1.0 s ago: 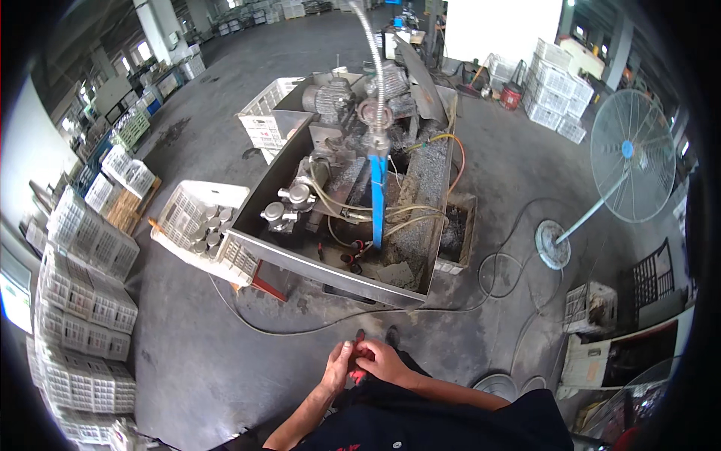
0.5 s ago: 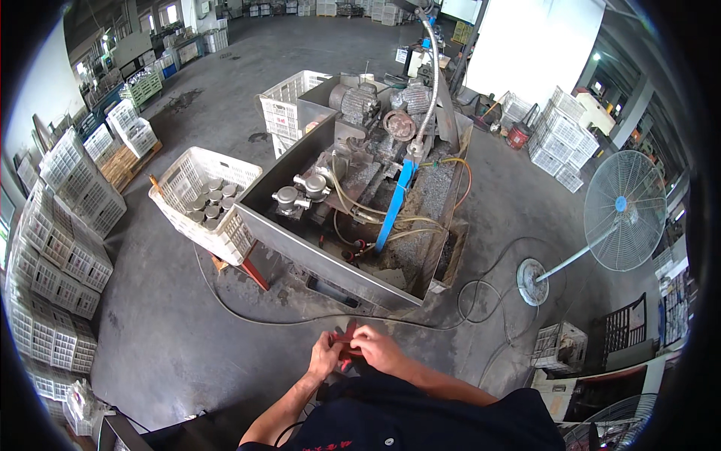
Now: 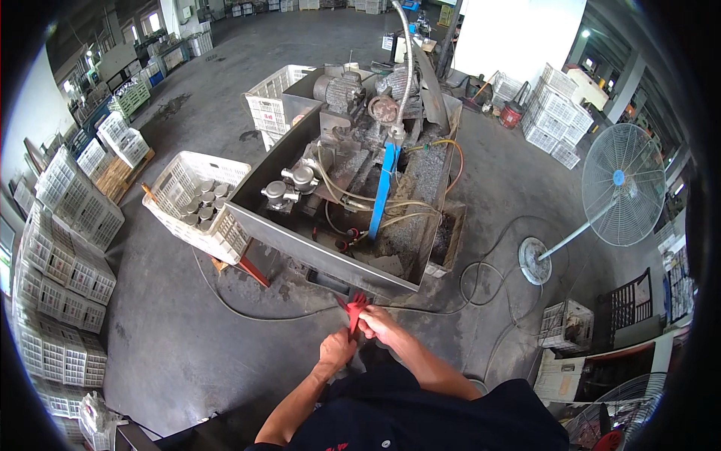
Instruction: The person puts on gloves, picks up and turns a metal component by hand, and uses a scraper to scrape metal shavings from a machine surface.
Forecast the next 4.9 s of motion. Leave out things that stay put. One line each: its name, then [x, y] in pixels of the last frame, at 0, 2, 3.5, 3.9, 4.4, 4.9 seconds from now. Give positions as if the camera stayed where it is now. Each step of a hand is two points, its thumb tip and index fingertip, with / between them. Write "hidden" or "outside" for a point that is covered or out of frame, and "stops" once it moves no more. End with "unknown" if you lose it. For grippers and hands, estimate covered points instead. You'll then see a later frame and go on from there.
left hand: [351, 339]/[347, 333] [367, 364]/[357, 367] [343, 348]/[344, 350] [347, 352]/[344, 348] [375, 362]/[375, 359] [319, 323]/[319, 322]
right hand: [357, 311]/[355, 317] [320, 304]/[315, 298] [336, 358]/[338, 349] [337, 362]/[336, 348] [351, 365]/[350, 360] [366, 325]/[369, 325]

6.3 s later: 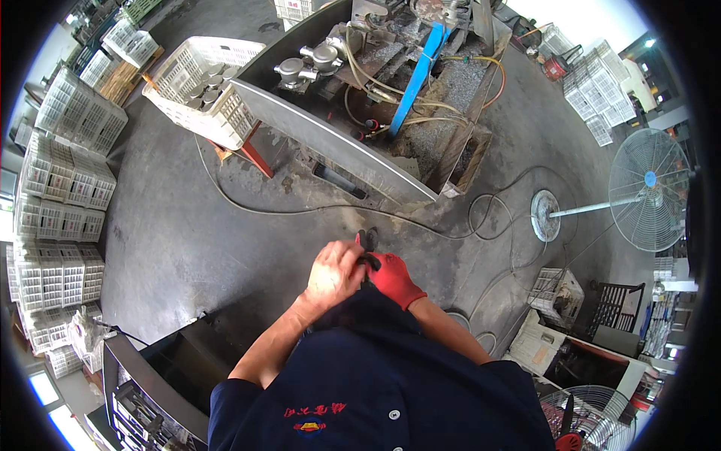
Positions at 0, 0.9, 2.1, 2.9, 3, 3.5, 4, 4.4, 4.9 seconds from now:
left hand: [357, 266]/[360, 253] [332, 223]/[354, 213] [346, 182]/[351, 174] [346, 200]/[340, 183] [367, 221]/[355, 194] [353, 272]/[362, 261] [371, 301]/[377, 298] [400, 272]/[402, 284] [420, 270]/[423, 266]
right hand: [362, 266]/[360, 261] [350, 279]/[351, 274] [335, 268]/[344, 265] [327, 294]/[332, 288] [328, 298]/[330, 293] [331, 267]/[322, 243] [365, 267]/[360, 255] [423, 256]/[417, 243] [480, 243]/[478, 231]

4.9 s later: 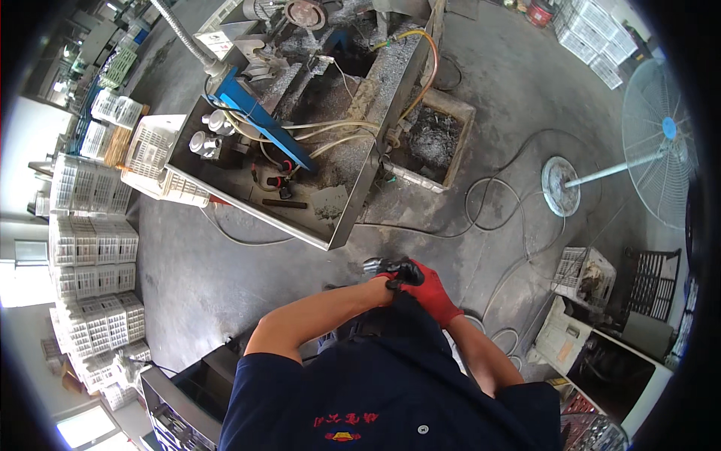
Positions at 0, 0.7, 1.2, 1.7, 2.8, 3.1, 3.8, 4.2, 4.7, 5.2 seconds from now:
wide square metal scraper with handle: [329, 204] [329, 204] [329, 204] [329, 204] [326, 214] [319, 213] [331, 208] [336, 206] [329, 146] [324, 85]
left hand: [389, 289]/[395, 283] [455, 285]/[467, 276] [397, 233]/[402, 227] [326, 227]/[325, 229] [337, 233]/[327, 239] [323, 235]/[311, 233] [317, 220]/[317, 222] [320, 226]/[319, 228] [313, 204]/[303, 196] [310, 120]/[316, 123]
right hand: [395, 285]/[395, 269] [429, 257]/[421, 252] [362, 228]/[351, 211] [435, 193]/[428, 197] [479, 193]/[475, 201] [471, 189]/[468, 197] [466, 174]/[462, 181] [453, 144]/[447, 144] [394, 63]/[388, 47] [373, 65]/[371, 57]

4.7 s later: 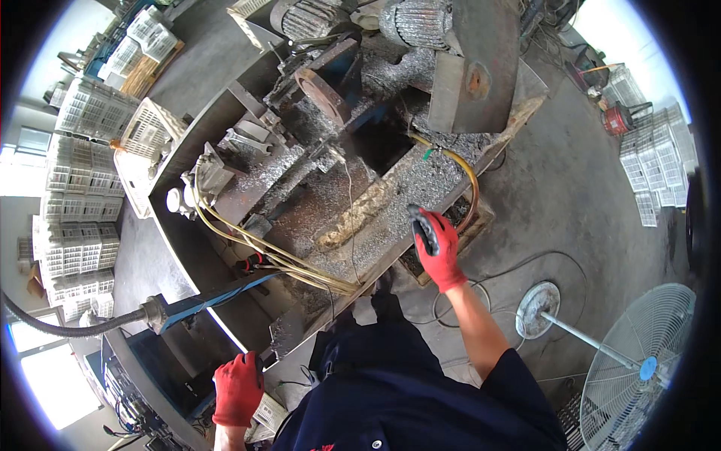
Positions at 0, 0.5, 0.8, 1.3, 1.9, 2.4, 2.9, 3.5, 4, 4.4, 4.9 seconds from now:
wide square metal scraper with handle: [287, 333] [320, 234] [330, 224] [322, 230] [304, 149] [313, 138] [315, 137] [306, 131] [328, 228] [307, 289] [316, 309]
left hand: [258, 373]/[252, 361] [283, 281]/[290, 281] [292, 267]/[299, 267] [294, 278]/[293, 275] [320, 172]/[325, 173] [338, 143]/[341, 149] [345, 152]/[345, 152] [336, 158]/[331, 155] [332, 264]/[342, 262] [316, 327]/[316, 320] [263, 346]/[255, 331]
right hand: [418, 231]/[422, 210] [395, 210]/[400, 195] [394, 210]/[399, 196] [396, 212]/[402, 194] [403, 209]/[405, 193] [405, 209]/[406, 193] [406, 209]/[406, 194] [404, 209]/[405, 193] [408, 205]/[411, 193] [351, 329]/[346, 322] [324, 328]/[312, 329]

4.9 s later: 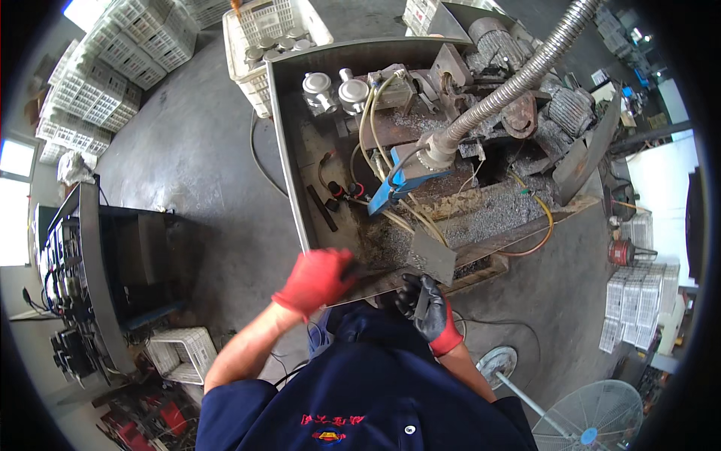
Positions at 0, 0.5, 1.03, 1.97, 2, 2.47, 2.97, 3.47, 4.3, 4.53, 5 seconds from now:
wide square metal scraper with handle: [433, 258] [426, 285] [418, 296] [416, 295] [418, 294] [428, 291] [434, 287] [436, 286] [430, 273] [418, 267] [410, 245]
narrow flat metal scraper: hidden hidden hidden hidden hidden hidden hidden hidden [310, 191] [333, 236] [362, 256]
left hand: [356, 276]/[350, 257] [318, 173]/[320, 165] [302, 154]/[300, 150] [324, 138]/[319, 128] [324, 140]/[319, 129] [297, 154]/[294, 148] [301, 147]/[298, 142] [311, 151]/[300, 143] [271, 158]/[280, 151] [297, 207]/[307, 201] [344, 226]/[352, 220]
right hand: [429, 279]/[408, 278] [424, 316]/[409, 318] [400, 319]/[391, 317] [400, 320]/[394, 315] [400, 320]/[394, 316] [416, 312]/[401, 313] [421, 307]/[404, 306] [424, 307]/[408, 305] [414, 306]/[401, 297] [403, 311]/[403, 294] [407, 287]/[409, 274]

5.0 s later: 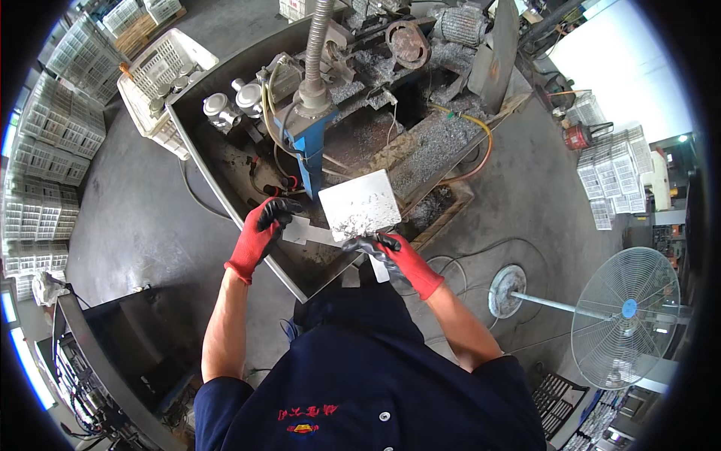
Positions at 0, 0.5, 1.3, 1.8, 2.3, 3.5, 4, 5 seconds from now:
wide square metal scraper with handle: [360, 209] [372, 205] [403, 116] [409, 116] [352, 95] [329, 99] [341, 91] [341, 91]
narrow flat metal scraper: [315, 235] [339, 221] [449, 163] [446, 121] [423, 134] [411, 127] [400, 129] [387, 84]
left hand: [286, 214]/[293, 207] [352, 279]/[347, 264] [386, 176]/[379, 173] [398, 158]/[388, 156] [349, 131]/[353, 133] [339, 128]/[341, 129] [388, 139]/[388, 142] [383, 87]/[388, 97]
right hand: [375, 247]/[373, 235] [377, 247]/[375, 246] [464, 181]/[467, 154] [452, 152]/[455, 129] [454, 147]/[445, 138] [432, 152]/[422, 140] [416, 162]/[413, 143] [388, 92]/[384, 87]

